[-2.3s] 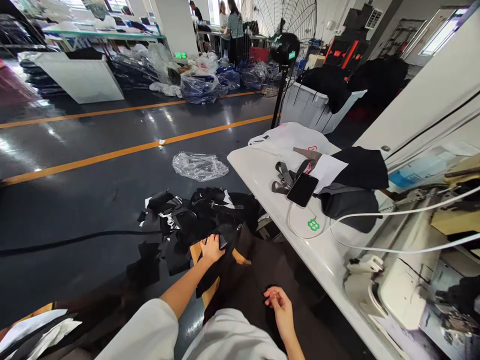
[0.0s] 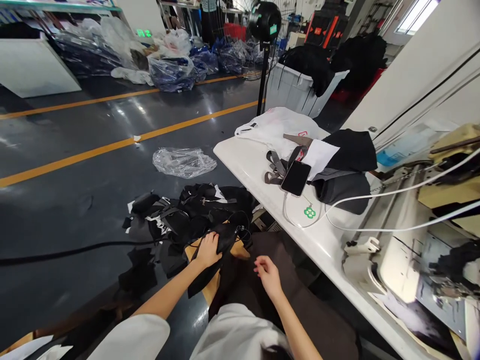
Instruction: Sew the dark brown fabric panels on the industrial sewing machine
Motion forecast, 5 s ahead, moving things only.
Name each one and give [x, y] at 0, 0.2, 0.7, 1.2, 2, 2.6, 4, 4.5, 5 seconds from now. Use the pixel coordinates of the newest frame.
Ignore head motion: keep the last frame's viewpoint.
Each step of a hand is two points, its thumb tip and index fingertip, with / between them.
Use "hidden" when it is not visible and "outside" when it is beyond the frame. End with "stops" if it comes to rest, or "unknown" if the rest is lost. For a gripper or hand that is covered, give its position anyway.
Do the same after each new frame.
black mesh pouch with strap: [221, 243] [216, 245] [207, 262] [210, 261] [220, 249] stops
left hand: [223, 250]/[221, 238] [209, 257]/[207, 258] [199, 231]/[200, 233] [157, 216]/[167, 217] [216, 252]/[212, 243] [215, 252]/[212, 248] [211, 250]/[211, 250] [212, 252]/[211, 251] [213, 254]/[212, 253]
right hand: [258, 265]/[255, 261] [233, 259]/[226, 238] [217, 252]/[209, 252] [228, 255]/[214, 247] [227, 256]/[218, 242] [220, 248]/[221, 239] [222, 243]/[220, 242] [224, 246]/[220, 242] [224, 250]/[220, 242]

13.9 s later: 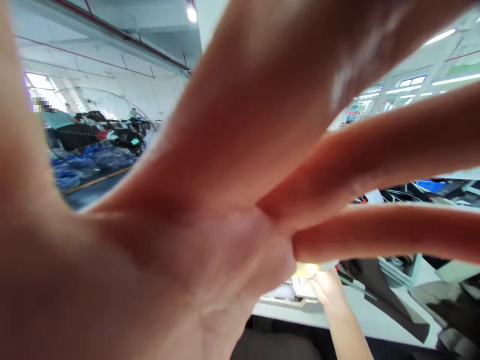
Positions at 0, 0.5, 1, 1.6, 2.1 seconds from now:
right hand: [301, 251]/[295, 251] [301, 251]/[296, 255] [312, 255]/[307, 261] [287, 286]/[282, 294] [326, 259]/[323, 256]

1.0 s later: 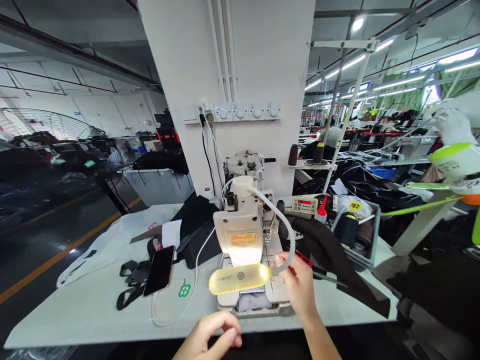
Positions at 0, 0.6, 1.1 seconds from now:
left hand: [240, 319]/[243, 330] [263, 285]/[266, 283] [260, 319]/[264, 330]
right hand: [276, 259]/[274, 266] [254, 297]/[252, 307] [301, 257]/[299, 254]

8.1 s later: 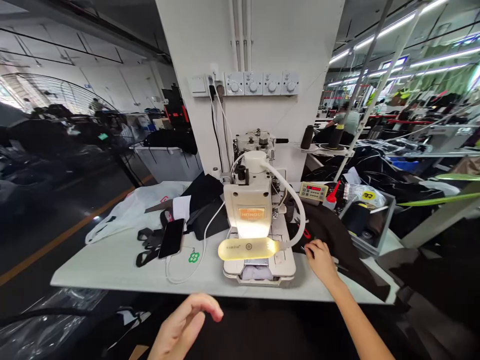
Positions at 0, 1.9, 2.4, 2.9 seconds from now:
metal tweezers: hidden [267, 270] [264, 277] [265, 292]
left hand: [206, 305]/[217, 313] [255, 261]/[257, 269] [252, 261]/[255, 273] [253, 261]/[253, 273]
right hand: [308, 248]/[304, 248] [266, 237]/[268, 243] [259, 242]/[271, 249] [262, 243]/[271, 253]

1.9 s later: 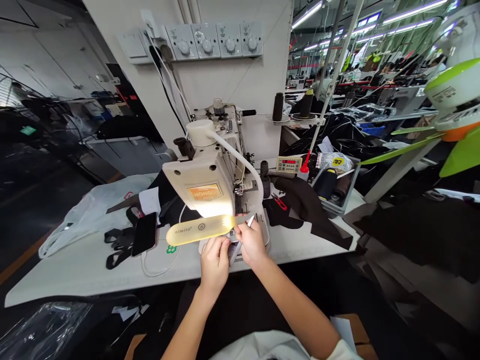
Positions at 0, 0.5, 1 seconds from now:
metal tweezers: [237, 246] [236, 252] [235, 266]

